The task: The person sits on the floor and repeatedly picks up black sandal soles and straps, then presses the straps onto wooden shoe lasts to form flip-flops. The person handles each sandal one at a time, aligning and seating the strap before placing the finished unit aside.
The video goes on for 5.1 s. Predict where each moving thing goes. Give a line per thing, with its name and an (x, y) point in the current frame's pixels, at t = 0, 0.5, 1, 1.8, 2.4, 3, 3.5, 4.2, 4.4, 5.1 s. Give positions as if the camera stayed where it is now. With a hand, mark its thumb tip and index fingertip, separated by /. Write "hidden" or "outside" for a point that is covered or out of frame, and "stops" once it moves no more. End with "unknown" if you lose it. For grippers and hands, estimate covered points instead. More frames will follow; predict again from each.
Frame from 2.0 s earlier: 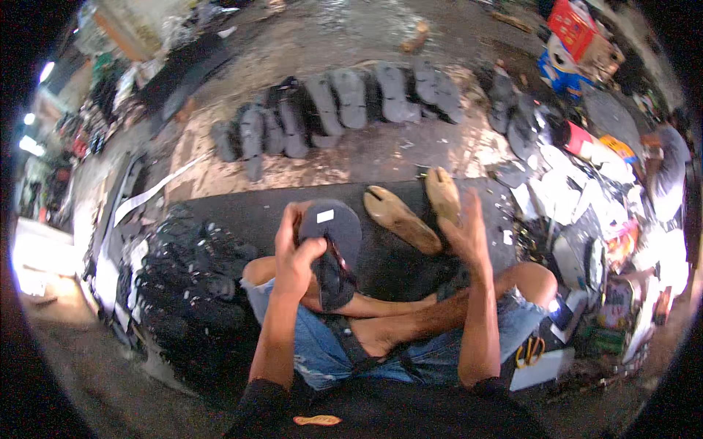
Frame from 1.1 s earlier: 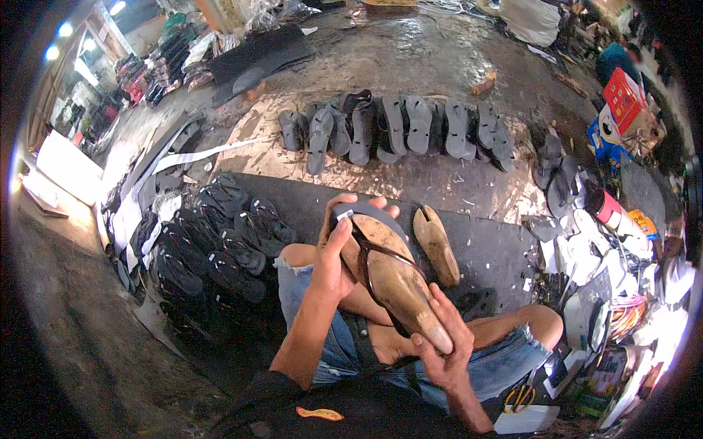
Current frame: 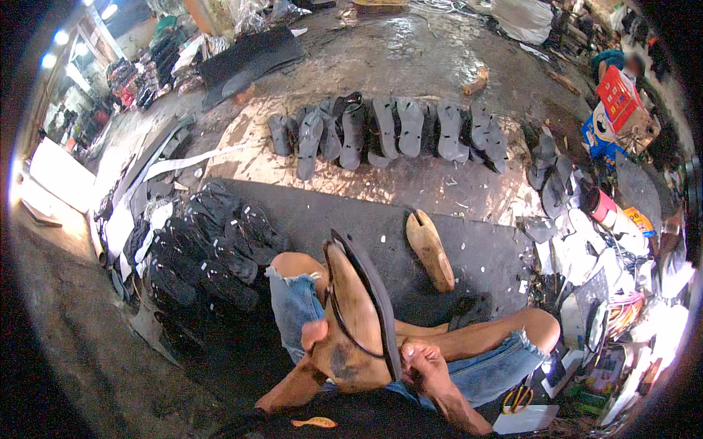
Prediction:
wooden shoe last: (351, 324) (359, 339) (418, 298) (383, 287) (441, 263) (484, 242) stops
wooden shoe last: (429, 250) (429, 250) (429, 250) (429, 250) (429, 250) (429, 250) (429, 250) (429, 250) (429, 250) (382, 296)
black flip-flop: (371, 302) (376, 306) (399, 277) (356, 218) (433, 283) (215, 318) (217, 292) stops
black flip-flop: (449, 131) (449, 131) (449, 131) (449, 131) (449, 131) (452, 128) (348, 279) (414, 318) (365, 268) (322, 232)
left hand: (322, 324)/(357, 305) (348, 356)/(379, 300) (374, 312)/(376, 294) (339, 238)/(374, 240) (395, 326)/(434, 317) (228, 331)/(227, 329) (335, 290)/(313, 250) (390, 330)/(399, 313) (353, 273)/(357, 246) (313, 209)/(306, 175)
right hand: (407, 347)/(403, 364) (407, 336)/(421, 323) (395, 363)/(429, 294) (389, 340)/(421, 277) (419, 246)/(423, 202) (460, 148)/(465, 133) (410, 303)/(413, 282) (407, 328)/(408, 293) (418, 268)/(431, 247) (403, 344)/(412, 303)

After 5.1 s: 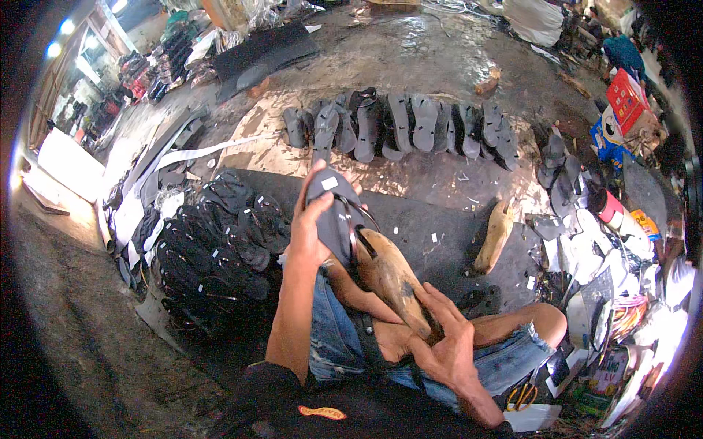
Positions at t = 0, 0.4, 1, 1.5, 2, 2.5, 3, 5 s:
wooden shoe last: (395, 283) (391, 272) (379, 303) (425, 274) (435, 299) (391, 254) (441, 238) (441, 238)
black flip-flop: (338, 217) (369, 256) (414, 280) (436, 252) (413, 276) (391, 208) (387, 228) hidden
black flip-flop: (491, 125) (491, 125) (491, 125) (491, 125) (491, 125) (491, 125) (491, 125) (414, 307)
left hand: (330, 196)/(323, 163) (349, 230)/(367, 213) (358, 292)/(395, 290) (412, 273)/(405, 265) (384, 342)/(394, 317) (359, 267)/(363, 245) (368, 269)/(347, 238) (417, 311)/(406, 295)
right hand: (414, 332)/(424, 291) (399, 319)/(414, 280) (417, 321)/(400, 330) (388, 339)/(449, 279) (442, 355)/(436, 297) (376, 315)/(428, 264) (410, 209)/(415, 191) (432, 316)/(425, 274)

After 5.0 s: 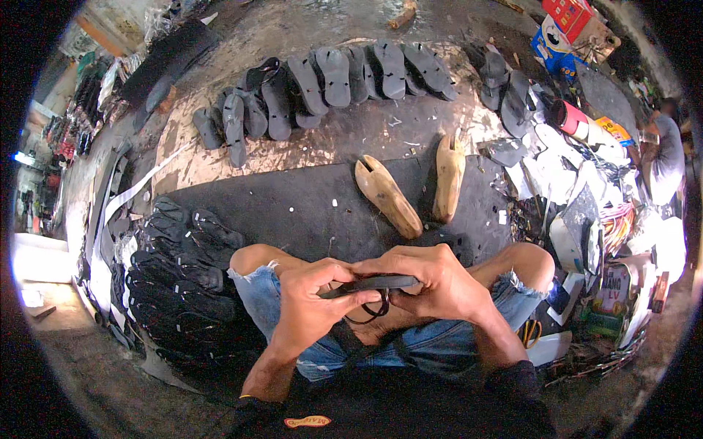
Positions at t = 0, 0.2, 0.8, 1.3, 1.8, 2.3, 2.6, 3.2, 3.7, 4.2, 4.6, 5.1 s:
wooden shoe last: (448, 176) (448, 176) (430, 170) (339, 263) (323, 281) (322, 296) (324, 265) (334, 276) (346, 254) (398, 203) (428, 173) (428, 173)
black flip-flop: (371, 286) (380, 277) (292, 217) (296, 233) (337, 258) (345, 263) (338, 240) (313, 243) (321, 195) (329, 228) (272, 181) (216, 205)
left hand: (372, 295)/(353, 282) (367, 277)/(356, 261) (232, 187)/(229, 169) (257, 211)/(265, 186) (285, 267)/(317, 255) (285, 283)/(306, 267) (310, 269)/(320, 250) (344, 288)/(366, 278) (299, 225)/(338, 218) (318, 247)/(364, 236) (282, 236)/(275, 225) (221, 235)/(216, 229)
right hand: (392, 295)/(366, 254) (391, 284)/(389, 258) (437, 201)/(442, 174) (375, 308)/(377, 271) (374, 282)/(360, 276) (357, 300)/(337, 300) (354, 299)/(367, 256) (350, 355)/(378, 257) (358, 317)/(385, 241) (375, 194)/(378, 131) (382, 127)/(372, 92) (438, 66)/(436, 59)

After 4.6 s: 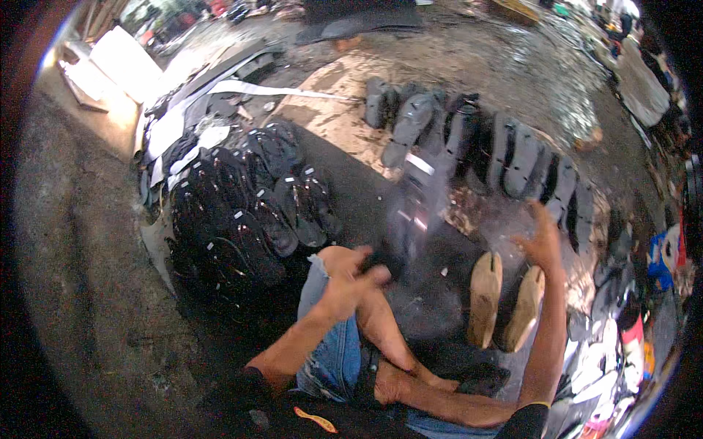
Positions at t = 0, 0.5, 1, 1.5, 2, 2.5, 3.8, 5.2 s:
wooden shoe last: (484, 300) (484, 300) (484, 300) (484, 300) (484, 300) (484, 300) (427, 325) (471, 379)
black flip-flop: (409, 219) (327, 189) stops
black flip-flop: (561, 192) (561, 192) (557, 181) (427, 281) (426, 393) (397, 306) (407, 287) (428, 308)
left hand: (378, 271)/(375, 253) (316, 220)/(313, 207) (302, 250)/(311, 240) (421, 287)/(414, 234) (420, 391)/(437, 388) (415, 313)/(426, 284) (403, 296)/(419, 282) (406, 366)/(423, 351)
right hand: (514, 234)/(528, 198) (588, 218)/(590, 210) (539, 215)/(546, 199) (470, 321)/(478, 311) (429, 392)/(460, 375) (466, 318)/(507, 298) (400, 379)/(433, 350) (425, 413)/(448, 356)

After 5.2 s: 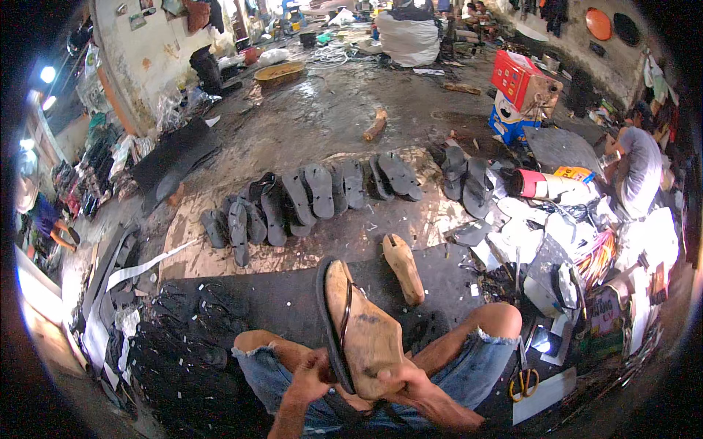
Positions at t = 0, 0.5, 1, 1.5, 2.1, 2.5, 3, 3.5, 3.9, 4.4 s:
wooden shoe last: (403, 269) (403, 269) (403, 269) (403, 269) (403, 269) (403, 269) (403, 269) (381, 312) (329, 335) (318, 345)
wooden shoe last: (362, 331) (325, 311) (373, 292) stops
black flip-flop: (332, 324) (321, 282) (312, 302) (212, 306) stops
black flip-flop: (400, 176) (400, 176) (400, 176) (411, 163) (286, 284) (337, 329) (305, 308) (251, 303) (269, 311) (313, 318)
left hand: (336, 364)/(343, 349) (305, 337)/(311, 322) (299, 332)/(277, 311) (218, 324)/(219, 322) (278, 308)/(254, 285) (339, 333)/(333, 317) (304, 311)/(296, 289) (215, 281)/(210, 266) (257, 288)/(258, 274) (295, 339)/(322, 335)
right hand: (369, 380)/(362, 338) (333, 370)/(356, 315) (339, 272)/(344, 262) (422, 192)/(416, 175) (351, 305)/(354, 287) (365, 338)/(357, 311) (402, 280)/(411, 265) (413, 328)/(406, 314) (358, 372)/(362, 340) (357, 364)/(351, 346)

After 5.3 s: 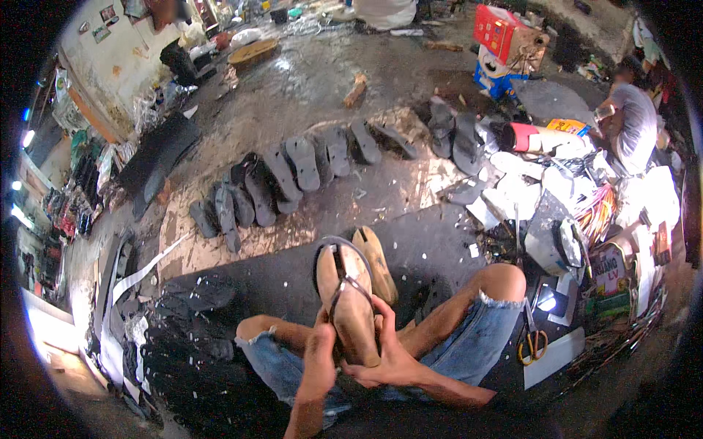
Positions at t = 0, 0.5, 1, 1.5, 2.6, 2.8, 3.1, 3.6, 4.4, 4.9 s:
wooden shoe last: (349, 305) (361, 327) (331, 330) (345, 318) (392, 249) stops
wooden shoe last: (376, 263) (376, 263) (376, 263) (376, 263) (376, 263) (376, 263) (376, 263) (376, 263) (320, 318) (311, 309)
black flip-flop: (335, 283) (328, 317) (305, 317) (294, 258) (202, 318) stops
black flip-flop: (302, 162) (302, 162) (302, 162) (302, 162) (318, 154) (318, 156) (279, 310) (328, 329) (245, 286) (288, 305)
left hand: (323, 322)/(334, 309) (329, 347)/(335, 342) (359, 354)/(367, 337) (286, 285)/(322, 277) (230, 345)/(231, 347) (214, 340)/(222, 330) (276, 315)/(257, 294) (332, 337)/(315, 323) (226, 270)/(208, 251) (267, 294)/(282, 272)
right hand: (349, 368)/(375, 299) (376, 369)/(358, 345) (358, 393)/(358, 305) (365, 351)/(381, 283) (332, 166)/(334, 150) (359, 188)/(365, 177) (347, 324)/(346, 300) (353, 337)/(332, 310) (369, 355)/(359, 312) (344, 348)/(341, 310)

